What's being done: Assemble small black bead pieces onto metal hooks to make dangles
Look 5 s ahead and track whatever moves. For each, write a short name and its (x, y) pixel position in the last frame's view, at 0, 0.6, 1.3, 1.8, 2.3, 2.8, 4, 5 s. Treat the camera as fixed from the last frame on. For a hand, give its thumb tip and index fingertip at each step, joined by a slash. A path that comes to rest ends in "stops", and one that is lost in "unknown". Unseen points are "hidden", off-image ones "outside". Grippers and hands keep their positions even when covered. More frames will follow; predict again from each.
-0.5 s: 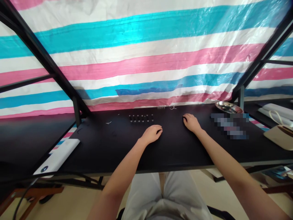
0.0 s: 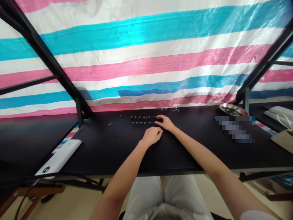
small black and clear bead piece: (155, 120) (157, 121) (161, 121) (169, 117) (161, 122) (162, 123) (174, 112) (175, 113)
left hand: (162, 131)/(163, 133) (158, 125)/(158, 124) (159, 122)/(158, 120) (158, 121)/(156, 120) (162, 124)/(160, 123) (161, 123)/(161, 124) (161, 128)/(163, 129) (160, 127)/(162, 128)
right hand: (156, 122)/(156, 117) (158, 121)/(158, 121) (165, 121)/(162, 119) (174, 115)/(172, 116) (162, 127)/(160, 127) (161, 129)/(161, 129) (174, 115)/(174, 114) (175, 115)/(176, 115)

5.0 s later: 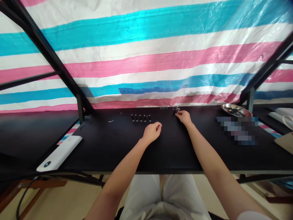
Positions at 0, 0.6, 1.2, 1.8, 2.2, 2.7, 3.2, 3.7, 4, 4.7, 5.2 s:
small black and clear bead piece: (150, 118) (150, 118) (150, 119) (161, 120) (161, 119) (161, 119) (161, 121) (160, 122) (159, 121) (161, 120) (161, 120)
left hand: (161, 126)/(162, 127) (152, 123)/(148, 113) (150, 121)/(151, 118) (158, 121)/(157, 119) (158, 120)/(157, 119) (158, 121)/(157, 120) (157, 122)/(158, 123) (156, 119)/(157, 127) (155, 119)/(156, 126) (153, 117)/(153, 125) (162, 122)/(160, 121)
right hand: (176, 114)/(177, 115) (178, 116)/(179, 115) (168, 121)/(167, 122) (165, 119)/(164, 120) (166, 119)/(165, 119) (166, 119)/(165, 120) (165, 119)/(165, 120) (164, 120)/(164, 121) (164, 122)/(163, 122) (168, 119)/(167, 119) (165, 120)/(164, 119)

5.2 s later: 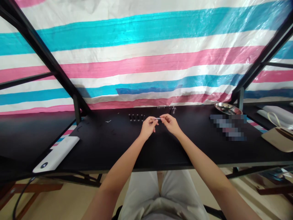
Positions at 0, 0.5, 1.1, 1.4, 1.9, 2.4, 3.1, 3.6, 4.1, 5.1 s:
small black and clear bead piece: (157, 119) (158, 122) (172, 112) stops
small black and clear bead piece: (142, 117) (142, 117) (142, 117) (142, 117) (142, 117) (142, 117) (142, 117) (142, 117) (156, 119) (156, 120)
left hand: (158, 120)/(156, 120) (159, 123)/(159, 122) (158, 124)/(159, 123) (158, 124)/(159, 123) (159, 125)/(160, 124) (159, 125)/(160, 124) (144, 119)/(143, 113) (143, 118)/(144, 117) (154, 120)/(152, 118) (155, 121)/(155, 119)
right hand: (161, 119)/(161, 118) (158, 126)/(159, 126) (172, 114)/(172, 114) (171, 114)/(171, 114) (173, 115)/(173, 114) (174, 115)/(174, 115) (169, 120)/(172, 119) (160, 124)/(158, 125) (161, 118)/(160, 118) (160, 121)/(159, 121)

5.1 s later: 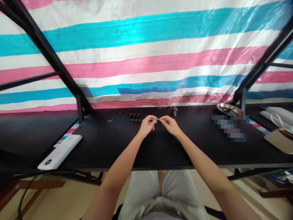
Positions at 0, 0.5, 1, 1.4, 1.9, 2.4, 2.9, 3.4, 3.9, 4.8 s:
small black and clear bead piece: (158, 119) (159, 124) (173, 113) (172, 113) (175, 114) stops
small black and clear bead piece: (139, 117) (139, 117) (139, 117) (139, 117) (139, 117) (139, 117) (140, 117) (140, 116) (158, 119) (163, 114)
left hand: (156, 120)/(156, 119) (159, 123)/(159, 124) (158, 124)/(158, 123) (158, 125)/(160, 124) (158, 126)/(160, 125) (158, 126)/(160, 125) (144, 118)/(142, 112) (141, 119)/(141, 117) (156, 120)/(155, 118) (153, 117)/(151, 116)
right hand: (161, 121)/(160, 121) (158, 127)/(159, 128) (173, 116)/(174, 117) (172, 116)/(173, 116) (174, 118)/(174, 117) (174, 117)/(176, 118) (173, 120)/(176, 121) (167, 121)/(168, 123) (162, 119)/(161, 118) (170, 114)/(169, 115)

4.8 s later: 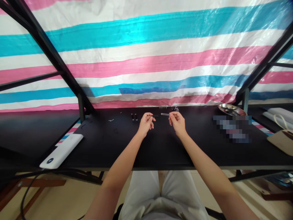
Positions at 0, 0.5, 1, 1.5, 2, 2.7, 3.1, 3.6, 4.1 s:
small black and clear bead piece: (164, 114) (159, 121) (161, 125) (174, 117) (174, 116) (176, 117) (177, 117) (176, 113) (176, 113)
left hand: (154, 117)/(152, 116) (160, 122)/(158, 121) (162, 128)/(162, 125) (161, 128)/(161, 129) (161, 129)/(162, 130) (161, 129)/(161, 130) (160, 127)/(160, 128) (141, 115)/(139, 111) (139, 118)/(136, 113)
right hand: (171, 114)/(170, 115) (160, 124)/(160, 123) (161, 128)/(163, 130) (173, 120)/(175, 123) (173, 118)/(175, 121) (175, 119)/(175, 119) (176, 119)/(177, 121) (176, 117)/(178, 122) (173, 115)/(174, 123)

